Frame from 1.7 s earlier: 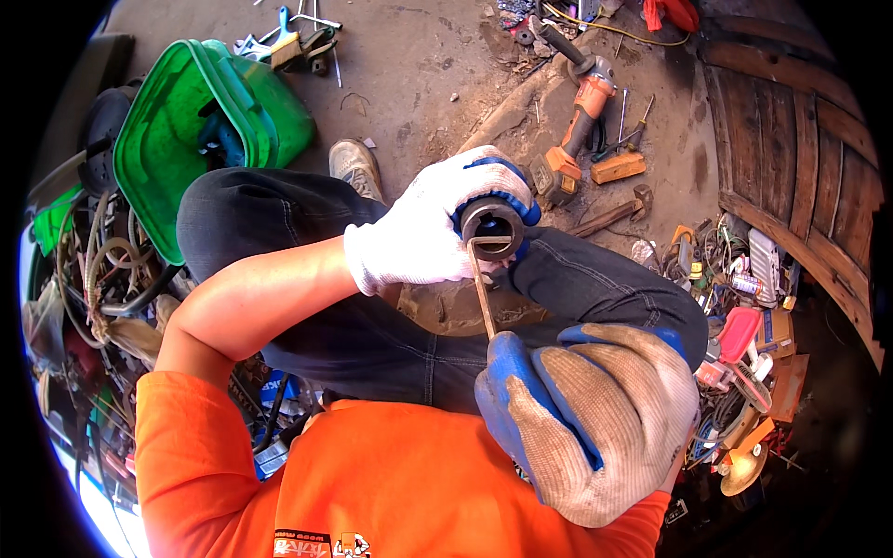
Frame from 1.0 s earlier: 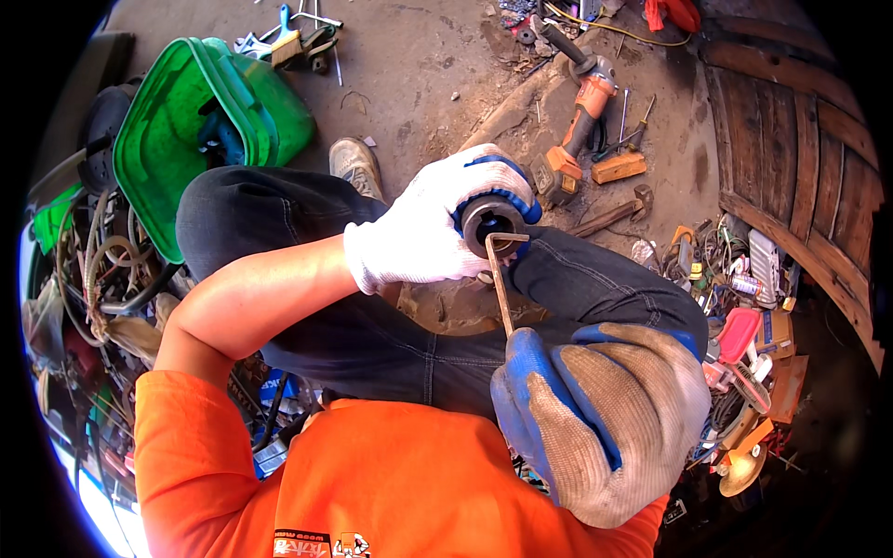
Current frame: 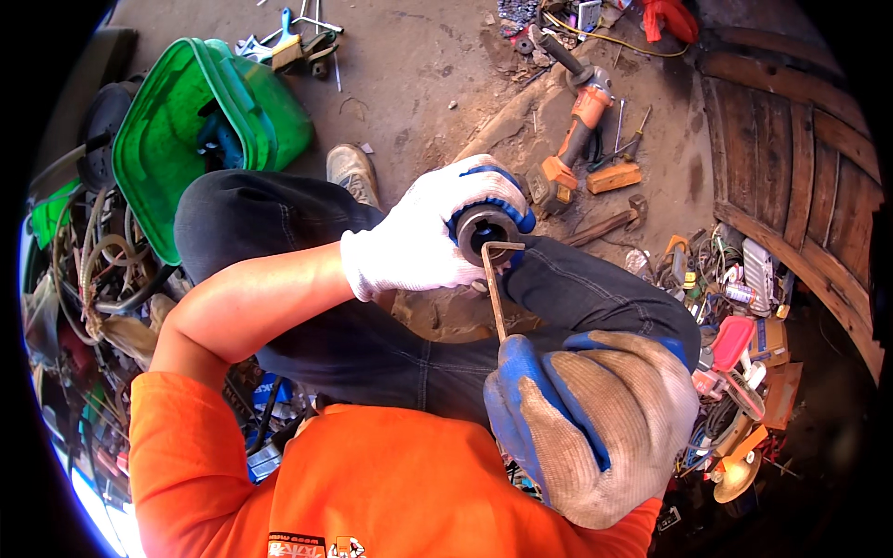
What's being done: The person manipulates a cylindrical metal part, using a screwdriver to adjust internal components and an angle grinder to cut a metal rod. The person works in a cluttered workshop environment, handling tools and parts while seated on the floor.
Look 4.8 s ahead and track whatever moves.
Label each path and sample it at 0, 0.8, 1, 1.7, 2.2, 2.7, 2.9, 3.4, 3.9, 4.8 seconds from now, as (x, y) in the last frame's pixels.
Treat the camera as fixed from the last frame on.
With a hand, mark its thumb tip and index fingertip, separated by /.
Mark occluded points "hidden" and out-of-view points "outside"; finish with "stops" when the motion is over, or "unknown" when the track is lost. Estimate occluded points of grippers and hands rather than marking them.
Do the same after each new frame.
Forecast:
cylindrical metal part: (487, 236) (495, 227) (492, 227) (492, 227) (486, 228) (487, 228) (487, 227) (485, 226) (487, 227) (489, 210)
left hand: (505, 273)/(517, 223) (503, 263)/(519, 213) (502, 263)/(518, 214) (504, 263)/(519, 218) (506, 264)/(517, 215) (506, 266)/(519, 215) (505, 266)/(517, 215) (506, 264)/(517, 213) (509, 256)/(517, 212) (509, 247)/(511, 197)
right hand: (525, 356)/(522, 361) (519, 373)/(505, 350) (527, 379)/(523, 344) (527, 371)/(518, 344) (524, 362)/(523, 353) (521, 367)/(523, 353) (516, 371)/(516, 355) (521, 367)/(518, 362) (516, 373)/(511, 366) (520, 383)/(529, 349)

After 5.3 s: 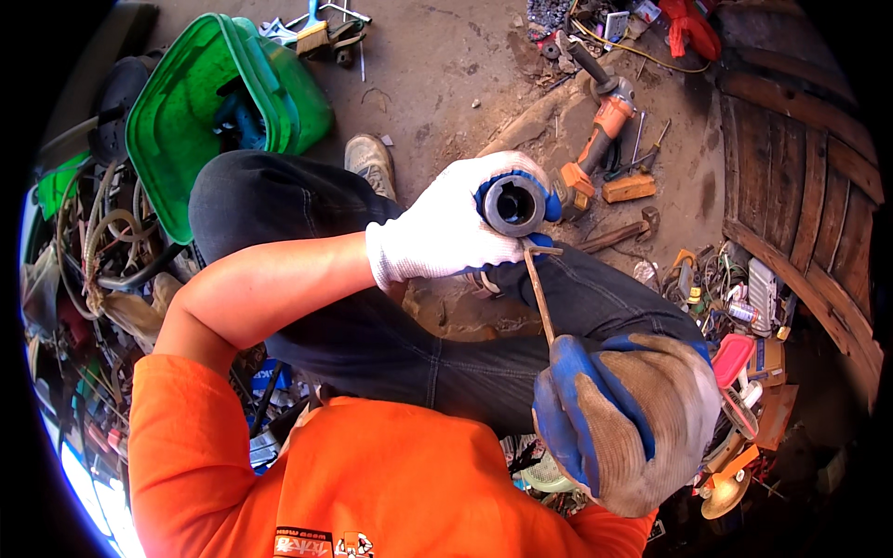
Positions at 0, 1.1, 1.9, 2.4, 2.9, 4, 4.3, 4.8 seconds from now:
cylindrical metal part: (513, 205) (516, 228) (529, 185) (501, 111) (481, 133) (558, 221) (550, 215) (549, 222)
L-shaped metal rod: (539, 294) (624, 290) (563, 128) (521, 101) (484, 81) hidden hidden hidden
black and yellow screwdriver: (654, 148) (654, 148) (654, 148) (654, 148) (653, 153) (669, 398) (587, 407) (568, 390)
left hand: (534, 263)/(542, 204) (528, 282)/(545, 226) (534, 227)/(554, 183) (512, 146)/(528, 99) (514, 166)/(507, 132) (575, 255)/(582, 212) stops
right hand: (559, 383)/(572, 353) (634, 387)/(676, 338) (754, 270)/(755, 255) (521, 284)/(520, 288) (638, 166)/(643, 174) (664, 480)/(745, 423) (606, 435)/(648, 404) (563, 397)/(612, 353)

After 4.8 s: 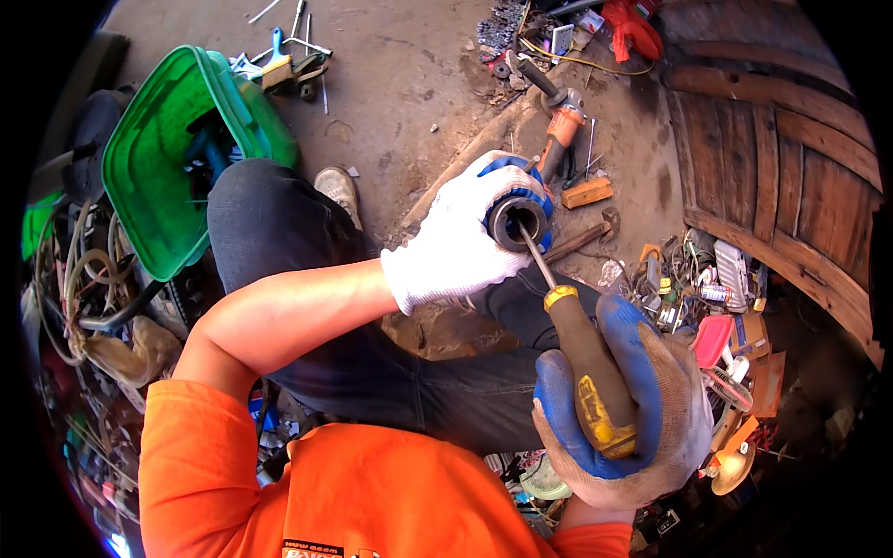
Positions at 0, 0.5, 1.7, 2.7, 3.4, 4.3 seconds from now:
cylindrical metal part: (516, 223) (514, 231) (522, 249) (526, 274) (517, 268) (518, 264)
black and yellow screwdriver: (562, 300) (598, 296) (606, 299) (699, 368) (661, 343) (700, 335)
left hand: (539, 249)/(540, 211) (533, 265)/(538, 228) (523, 302)/(546, 254) (536, 325)/(554, 279) (530, 317)/(544, 271) (522, 305)/(541, 262)
right hand: (555, 372)/(592, 318) (595, 376)/(619, 319) (623, 387)/(632, 321) (736, 424)/(755, 389) (695, 410)/(719, 378) (743, 385)/(767, 315)

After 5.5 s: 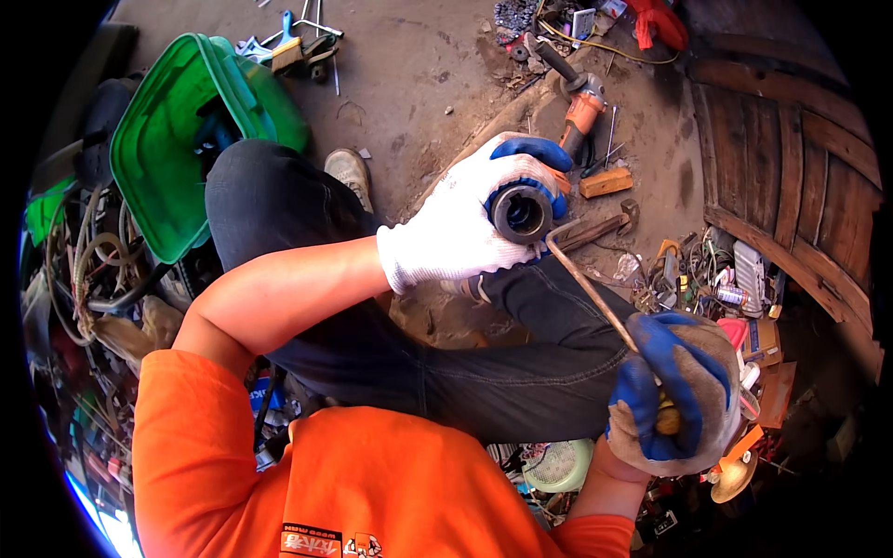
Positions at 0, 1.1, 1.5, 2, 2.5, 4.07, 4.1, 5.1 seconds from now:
L-shaped metal rod: (589, 290) (554, 283) (556, 284) (548, 287) (551, 287) (551, 276) (551, 275) (552, 297)
black and yellow screwdriver: (667, 416) (612, 415) (611, 416) (602, 416) (606, 416) (602, 407) (603, 406) (584, 388)
right hand: (616, 367)/(649, 329) (555, 392)/(572, 341) (554, 390)/(578, 338) (563, 376)/(579, 338) (565, 371)/(581, 331) (562, 379)/(577, 341) (563, 379)/(578, 342) (561, 349)/(573, 348)

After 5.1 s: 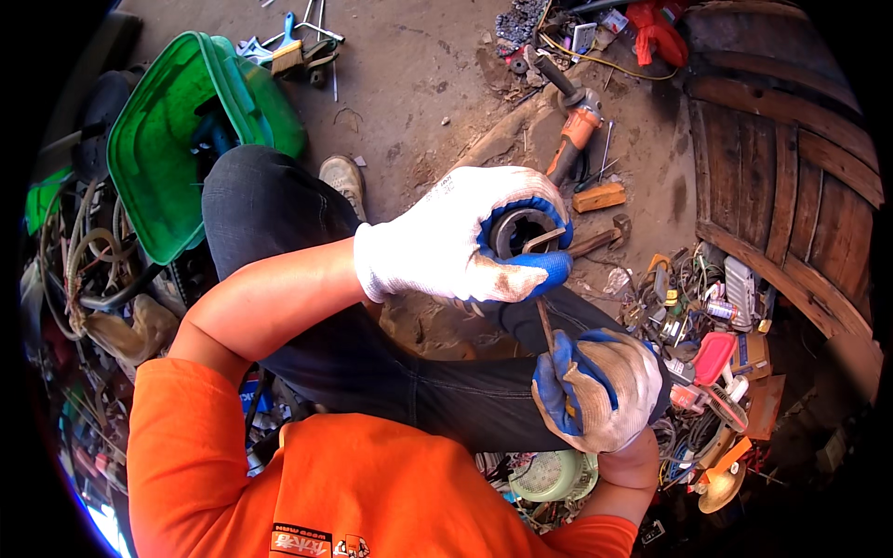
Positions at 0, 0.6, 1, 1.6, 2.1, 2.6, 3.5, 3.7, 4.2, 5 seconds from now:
cylindrical metal part: (523, 236) (528, 247) (526, 264) (526, 276) (528, 281) (525, 292) (523, 286) stops
L-shaped metal rod: (543, 315) (525, 330) (526, 342) (521, 347) stops
black and yellow screwdriver: (571, 405) (635, 338) (739, 412) (751, 359) (681, 399) (686, 376) (680, 415) (671, 425) (661, 425) (661, 425)
left hand: (540, 282)/(554, 230) (531, 300)/(551, 243) (523, 325)/(550, 254) (526, 329)/(547, 260) (525, 333)/(550, 262) stops
right hand: (550, 365)/(561, 365) (514, 379)/(539, 374) (779, 485)/(816, 413) (793, 380)/(770, 340) (608, 385)/(636, 346) (626, 375)/(638, 319) (624, 376)/(632, 344) (614, 390)/(623, 354) (608, 393)/(618, 350) (601, 385)/(612, 332)

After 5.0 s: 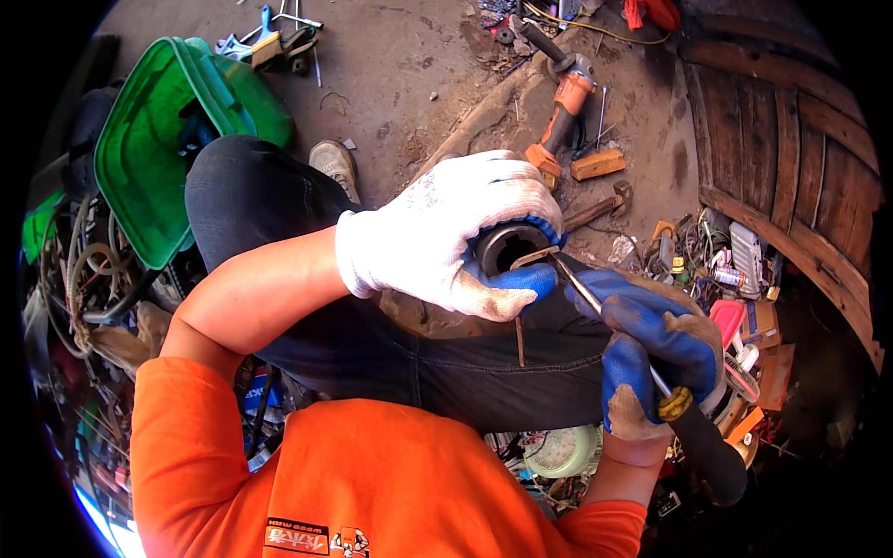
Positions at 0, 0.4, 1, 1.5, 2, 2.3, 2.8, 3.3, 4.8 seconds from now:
cylindrical metal part: (512, 251) (507, 251) (446, 103) (357, 105) (367, 105) stops
L-shaped metal rod: (519, 329) (516, 327) hidden hidden (446, 116) (465, 131) (455, 140) hidden hidden
black and yellow screwdriver: (674, 403) (672, 399) (601, 202) hidden hidden hidden hidden hidden hidden
orange cordless angle grinder: (564, 116) (564, 116) (564, 116) (570, 114) (591, 111) (581, 116) (529, 130) (503, 126) (453, 116)
left hand: (521, 305)/(542, 235) (520, 299)/(539, 235) (453, 114)/(443, 114) (409, 105)/(404, 97) (432, 89)/(432, 92) (457, 97)/(446, 95) (443, 95)/(445, 99) (414, 118)/(415, 112) (515, 57)/(519, 49)
right hand: (606, 359)/(616, 300) (599, 369)/(623, 292) (605, 212)/(614, 204) (565, 144)/(579, 140) (584, 135)/(573, 125) (573, 150)/(570, 137) (540, 174)/(540, 167) (503, 168)/(509, 161) (573, 127)/(568, 110)

